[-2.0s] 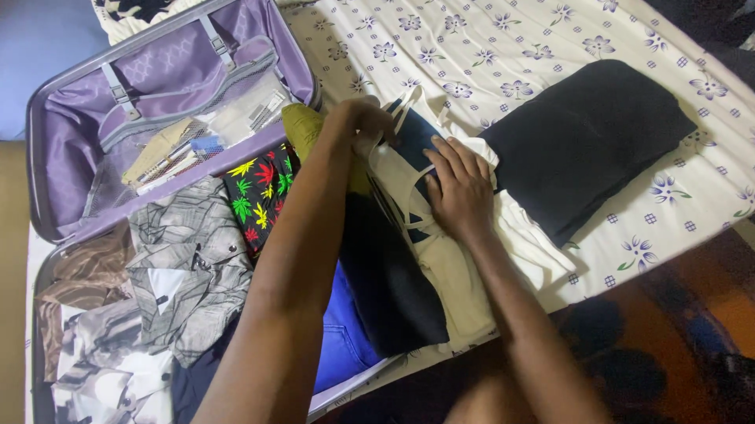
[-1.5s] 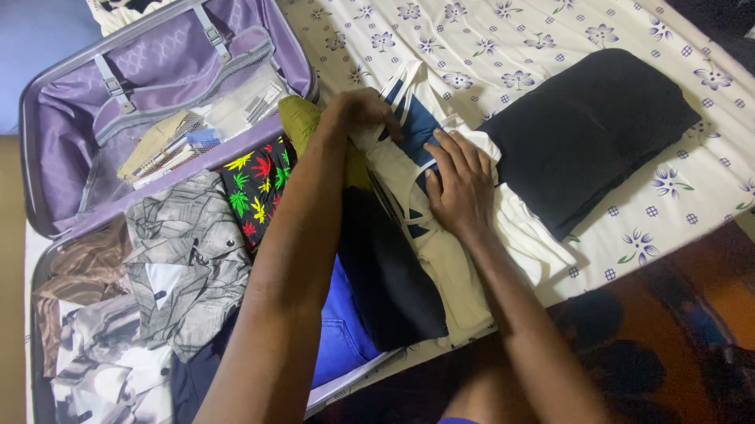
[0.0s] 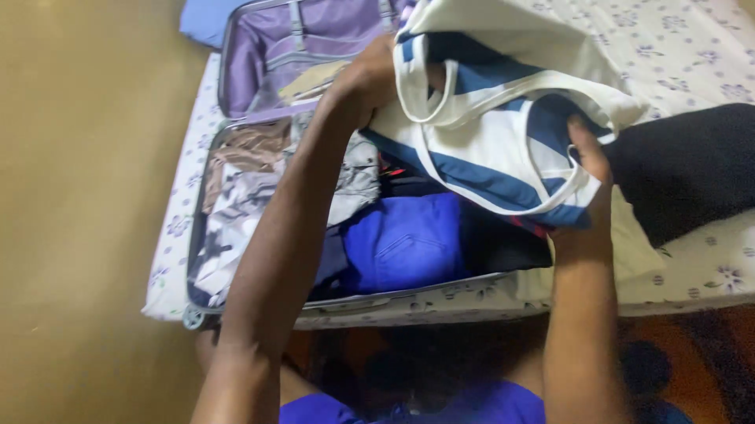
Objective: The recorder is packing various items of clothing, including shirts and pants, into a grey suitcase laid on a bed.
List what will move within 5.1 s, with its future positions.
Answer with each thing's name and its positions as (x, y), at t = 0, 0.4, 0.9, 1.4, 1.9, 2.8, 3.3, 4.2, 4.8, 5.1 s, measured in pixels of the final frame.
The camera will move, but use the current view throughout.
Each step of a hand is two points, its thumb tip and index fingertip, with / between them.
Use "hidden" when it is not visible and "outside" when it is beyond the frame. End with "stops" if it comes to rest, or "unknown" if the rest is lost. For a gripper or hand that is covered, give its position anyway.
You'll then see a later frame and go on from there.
blue and white striped tank top bundle: (495, 130) (376, 116) (338, 121) (330, 109) (327, 96) (317, 90) (318, 99) (281, 104) (233, 127) (222, 117)
red and blue patterned shirt: (533, 226) (390, 191) (355, 160) (327, 138) stops
folded black garment: hidden hidden hidden hidden hidden (362, 107) (365, 126) (316, 140) (268, 164) (274, 152)
left hand: (443, 81)/(443, 61) (301, 71)/(316, 84) (276, 86)/(299, 96) (318, 128)/(248, 75) (329, 131)/(325, 111) (330, 125)/(321, 116) (328, 148)/(285, 93) (241, 136)/(257, 132) (226, 154)/(202, 170) (215, 136)/(168, 133)
right hand: (579, 116)/(541, 102) (441, 110)/(436, 102) (387, 93)/(391, 107) (381, 111)/(387, 69) (367, 103)/(373, 92) (386, 59)/(376, 117) (376, 103)/(369, 101) (332, 87)/(320, 92) (284, 105)/(275, 91) (282, 110)/(281, 82)

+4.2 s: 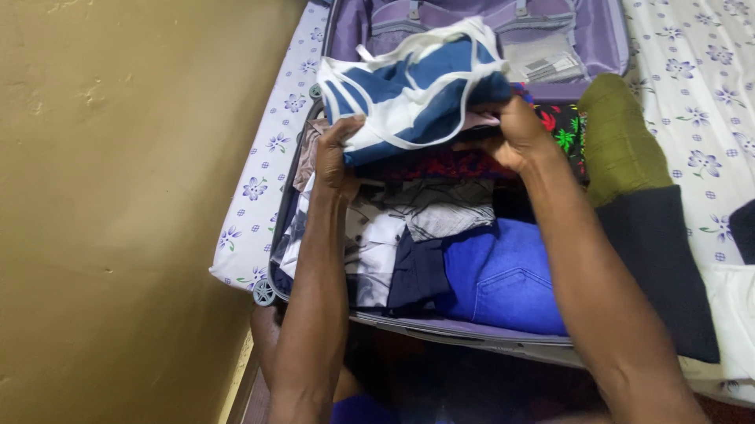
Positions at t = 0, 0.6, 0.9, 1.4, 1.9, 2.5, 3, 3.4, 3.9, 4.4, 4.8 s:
blue and white striped tank top bundle: (413, 97) (334, 100) (337, 94) (344, 107) stops
red and blue patterned shirt: (442, 165) (442, 165) (442, 165) (471, 127) (506, 120) (505, 167) (484, 255) (476, 258) (472, 259) (465, 254) (475, 250)
folded black garment: (436, 146) (361, 150) (375, 141) (375, 141) hidden hidden hidden hidden hidden hidden hidden
left hand: (357, 123)/(369, 119) (320, 129)/(289, 140) (327, 116)/(281, 103) (446, 167)/(446, 154) (460, 148)/(458, 133) (406, 131)/(400, 130) (433, 209)/(416, 171) (409, 212)/(410, 175) (404, 209)/(408, 177) (456, 239)/(459, 196) (459, 238)/(459, 192)
right hand: (478, 90)/(458, 91) (394, 88)/(388, 69) (397, 96)/(405, 64) (468, 162)/(469, 141) (474, 139)/(460, 140) (532, 164)/(525, 154) (522, 239)/(522, 229) (505, 234)/(517, 206) (499, 238)/(527, 205) (461, 243)/(466, 199) (497, 222)/(526, 202)

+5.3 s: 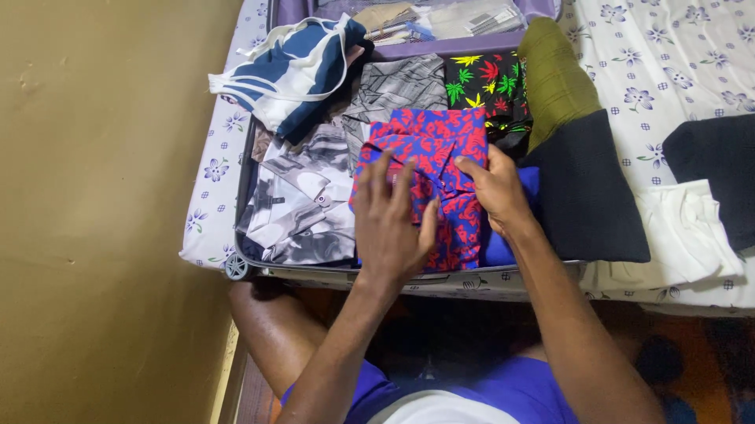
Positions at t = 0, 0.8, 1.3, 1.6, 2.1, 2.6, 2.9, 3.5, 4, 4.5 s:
red and blue patterned shirt: (427, 186) (477, 182) (451, 194) (446, 210) (438, 210) (444, 218) stops
grey line-patterned shirt: (399, 92) (399, 92) (399, 92) (399, 92) (399, 92) (399, 92) (399, 92) (391, 114) (389, 110) (389, 93)
left hand: (433, 201)/(410, 163) (403, 208)/(388, 204) (381, 184)/(371, 161) (394, 184)/(381, 158) (386, 181)/(358, 148) (415, 210)/(399, 167) (413, 211)/(398, 167) (416, 212)/(396, 168) (416, 214)/(393, 167) (351, 98)/(363, 91)
right hand: (456, 160)/(453, 151) (534, 159)/(523, 141) (531, 206)/(537, 169) (513, 202)/(531, 186) (485, 186)/(496, 147) (417, 218)/(415, 174) (418, 220)/(415, 175) (409, 103)/(420, 108) (412, 84)/(408, 73) (422, 51)/(413, 43)

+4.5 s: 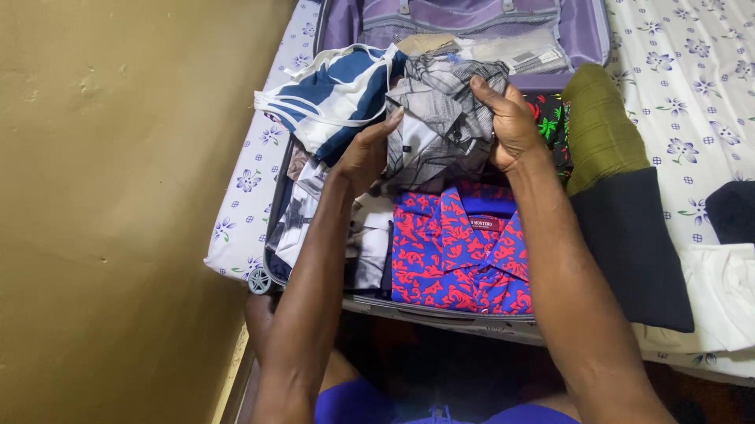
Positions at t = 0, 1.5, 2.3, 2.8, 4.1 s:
grey line-patterned shirt: (441, 124) (342, 229) (350, 227) (347, 219) (338, 208)
left hand: (395, 121)/(404, 113) (302, 201)/(285, 194) (300, 196)/(288, 188) (291, 177)/(262, 151) (292, 258)/(304, 245)
right hand: (473, 82)/(464, 73) (362, 158)/(388, 140) (332, 159)/(340, 139) (330, 148)/(336, 131) (327, 288)/(309, 224)

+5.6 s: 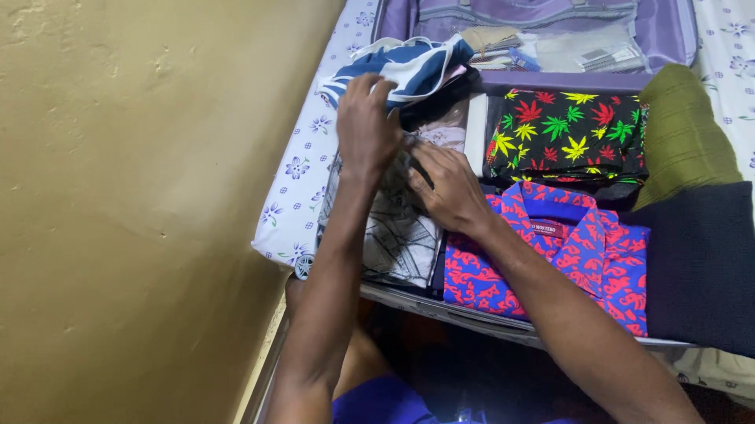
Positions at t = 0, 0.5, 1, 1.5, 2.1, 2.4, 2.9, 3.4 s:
blue and white striped tank top bundle: (403, 71) (396, 70) (391, 75) (383, 80) (387, 75) (399, 52) (482, 56) (565, 132)
grey line-patterned shirt: (395, 224) (399, 194) stops
left hand: (393, 111)/(390, 86) (407, 101)/(405, 74) (374, 92)/(326, 107) (371, 108)/(325, 116) (372, 110)/(322, 102) (360, 76)/(327, 80) (426, 70)/(399, 58) (512, 135)/(488, 109)
right hand: (408, 175)/(411, 146) (426, 140)/(424, 129) (438, 64)/(432, 80) (428, 52)/(431, 49) (430, 49)/(420, 38) (448, 38)/(436, 18) (554, 58)/(543, 26) (649, 150)/(639, 114)

